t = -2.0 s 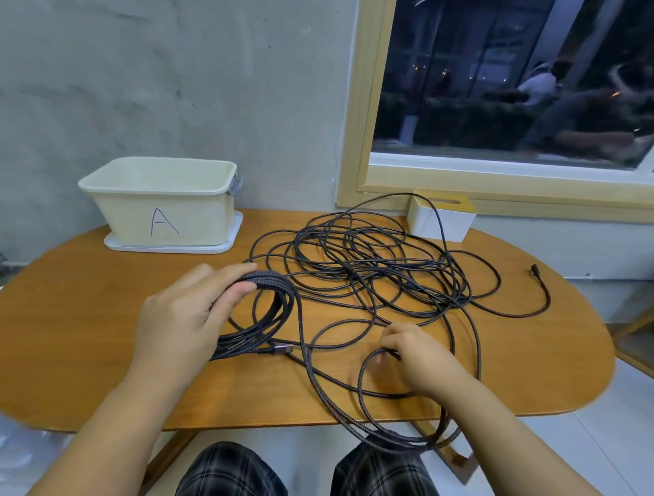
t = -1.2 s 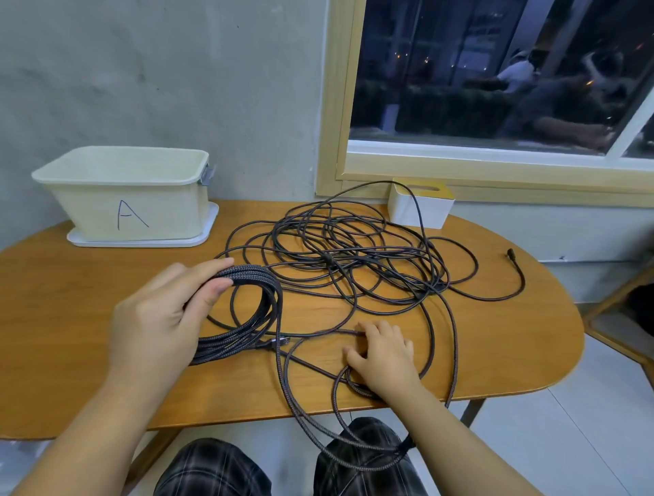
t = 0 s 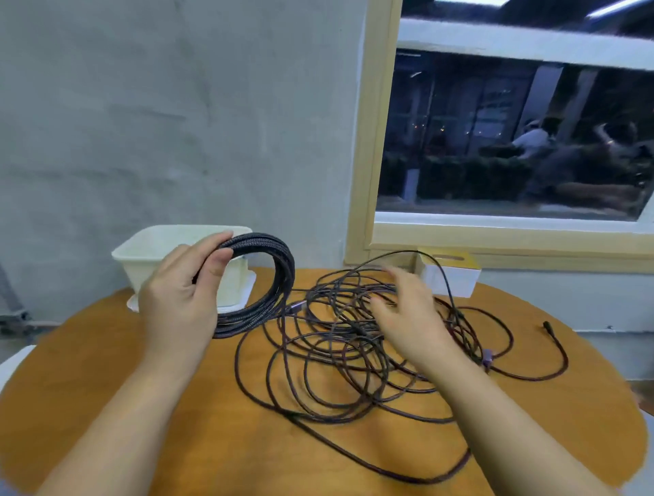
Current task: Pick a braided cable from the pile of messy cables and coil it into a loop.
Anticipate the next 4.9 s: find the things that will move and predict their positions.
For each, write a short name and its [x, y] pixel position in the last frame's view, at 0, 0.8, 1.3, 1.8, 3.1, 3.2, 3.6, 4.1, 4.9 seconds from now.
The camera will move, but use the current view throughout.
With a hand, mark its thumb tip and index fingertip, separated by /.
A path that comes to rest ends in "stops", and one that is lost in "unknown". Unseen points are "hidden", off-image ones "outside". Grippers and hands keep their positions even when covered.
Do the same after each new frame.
black and grey braided USB cable: [278, 250] [281, 212] [291, 233] [300, 258] [304, 276] [307, 272] [311, 267] stops
left hand: [224, 246]/[231, 230] [228, 204]/[234, 197] [237, 252]/[242, 244] [246, 278]/[263, 283] [313, 274]/[314, 264] [312, 274]/[316, 252] [297, 264]/[304, 248] [291, 265]/[296, 251] [302, 263]/[310, 249]
right hand: [372, 293]/[384, 259] [308, 276]/[303, 283] [301, 274]/[299, 276] [319, 277]/[302, 287] [305, 280]/[297, 271] [306, 276]/[301, 266] [310, 280]/[309, 271] [316, 277]/[317, 267] [305, 274]/[303, 264]

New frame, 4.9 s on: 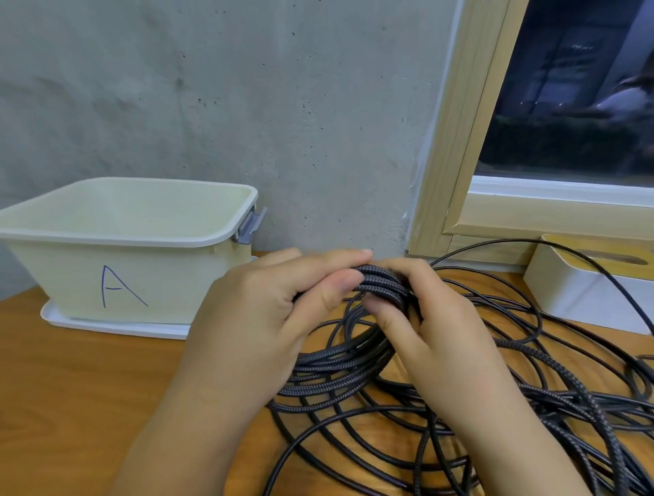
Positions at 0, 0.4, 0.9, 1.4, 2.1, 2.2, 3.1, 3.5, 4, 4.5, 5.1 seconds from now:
black and grey braided USB cable: [382, 283] [378, 243] [379, 262] [376, 260] [381, 235] [380, 237] [375, 331] hidden hidden hidden hidden
left hand: [359, 277]/[383, 234] [312, 245]/[346, 218] [356, 266]/[373, 201] [345, 256]/[362, 208] [306, 236]/[308, 185] [302, 232]/[305, 180] [350, 329]/[375, 275] unknown
right hand: [360, 298]/[354, 272] [382, 300]/[361, 266] [384, 283]/[377, 260] [372, 296]/[371, 258] [391, 285]/[387, 223] [395, 296]/[390, 225] [424, 357]/[406, 272] outside unknown

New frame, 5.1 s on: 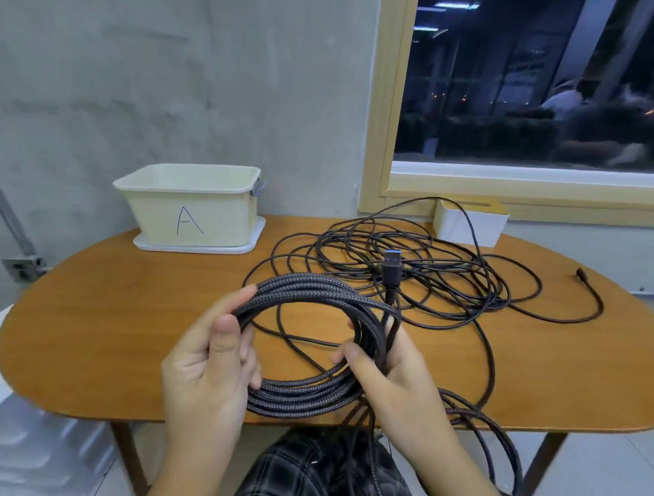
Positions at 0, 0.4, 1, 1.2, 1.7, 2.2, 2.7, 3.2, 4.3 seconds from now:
black and grey braided USB cable: [337, 294] [343, 310] [344, 351] [341, 355] [330, 351] [340, 380] [355, 390] [348, 356] [349, 347]
left hand: [228, 319]/[255, 284] [256, 322]/[276, 294] [277, 326]/[311, 322] [279, 327]/[305, 323] [258, 345]/[285, 321] [350, 375]/[349, 311] [348, 390]/[351, 335] [308, 378]/[312, 319] [283, 349]/[307, 319]
right hand: [343, 343]/[339, 336] [356, 342]/[356, 361] [347, 378]/[348, 356] [365, 350]/[343, 346] [334, 388]/[325, 328] [336, 395]/[319, 353] [340, 407]/[346, 361] [360, 391]/[348, 361] [353, 398]/[357, 367]

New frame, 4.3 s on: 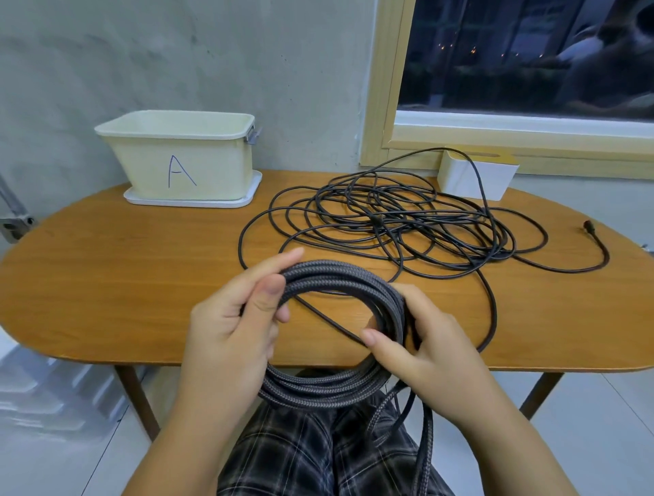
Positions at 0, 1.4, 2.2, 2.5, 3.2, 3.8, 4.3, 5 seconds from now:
black and grey braided USB cable: [353, 280] [355, 304] [360, 326] [360, 310] [360, 340] [345, 298] [343, 257] [375, 132]
left hand: [282, 278]/[307, 249] [305, 310]/[326, 274] [336, 325]/[349, 286] [320, 307]/[334, 274] [356, 346]/[372, 290] [311, 289]/[318, 253] [289, 242]/[314, 208] [335, 63]/[340, 20]
right hand: [357, 334]/[360, 304] [363, 334]/[353, 287] [347, 349]/[336, 298] [354, 345]/[350, 290] [335, 352]/[330, 307] [359, 332]/[360, 351] [358, 349]/[372, 374] [420, 275]/[407, 298]

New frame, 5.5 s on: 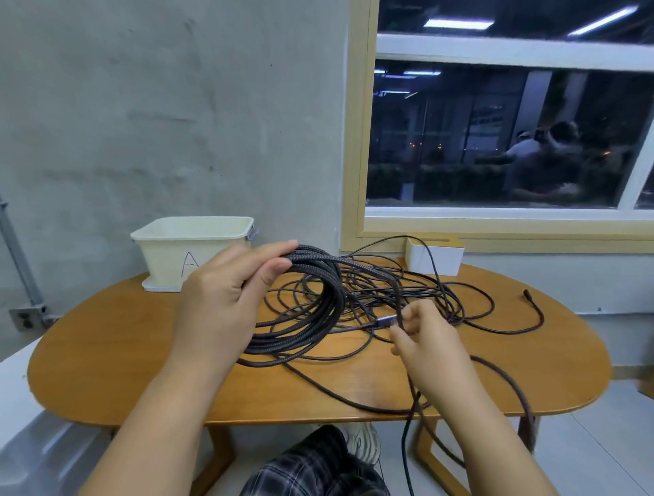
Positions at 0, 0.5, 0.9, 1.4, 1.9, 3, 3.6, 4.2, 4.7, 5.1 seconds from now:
black and grey braided USB cable: [323, 268] [345, 315] [335, 326] [330, 359] [323, 357] [310, 357] [320, 373] [325, 341] [330, 380] [325, 376]
left hand: [280, 257]/[287, 226] [318, 303]/[326, 272] [285, 326]/[301, 303] [319, 360]/[328, 323] [317, 364]/[316, 325] [312, 374]/[275, 341] [327, 377]/[325, 352] [291, 350]/[297, 354] [316, 366]/[333, 363] [306, 364]/[325, 347]
right hand: [391, 319]/[397, 316] [320, 335]/[335, 284] [333, 347]/[335, 346] [321, 369]/[334, 370] [316, 368]/[332, 338] [306, 372]/[295, 327] [308, 385]/[323, 356] [333, 358]/[328, 353] [311, 391]/[306, 369] [312, 400]/[324, 357]

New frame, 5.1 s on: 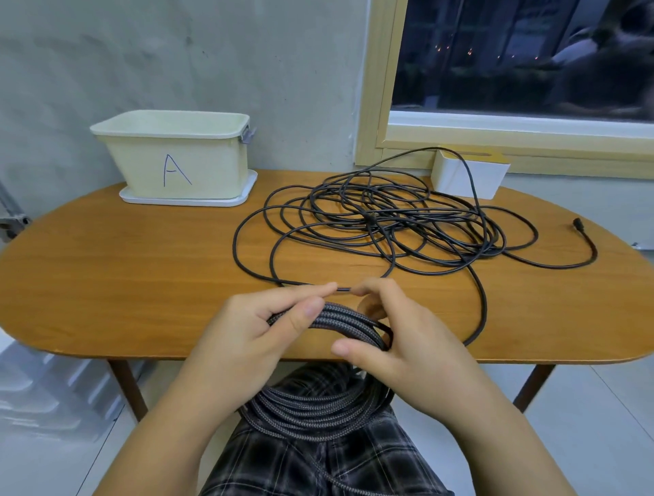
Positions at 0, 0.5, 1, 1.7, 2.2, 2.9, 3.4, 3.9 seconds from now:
black and grey braided USB cable: [347, 322] [352, 342] [339, 309] [338, 334] [350, 284] [344, 316] [344, 301] [336, 263]
left hand: [321, 306]/[349, 282] [317, 327]/[336, 276] [299, 296]/[300, 247] [365, 363]/[374, 297] [311, 290]/[324, 257] [341, 341]/[349, 270] [313, 315]/[322, 263] [262, 272]/[262, 226]
right hand: [329, 357]/[344, 294] [377, 300]/[362, 307] [334, 357]/[327, 312] [322, 356]/[316, 317] [346, 341]/[366, 329] [342, 338]/[331, 319] [335, 340]/[342, 293] [345, 319]/[339, 283]

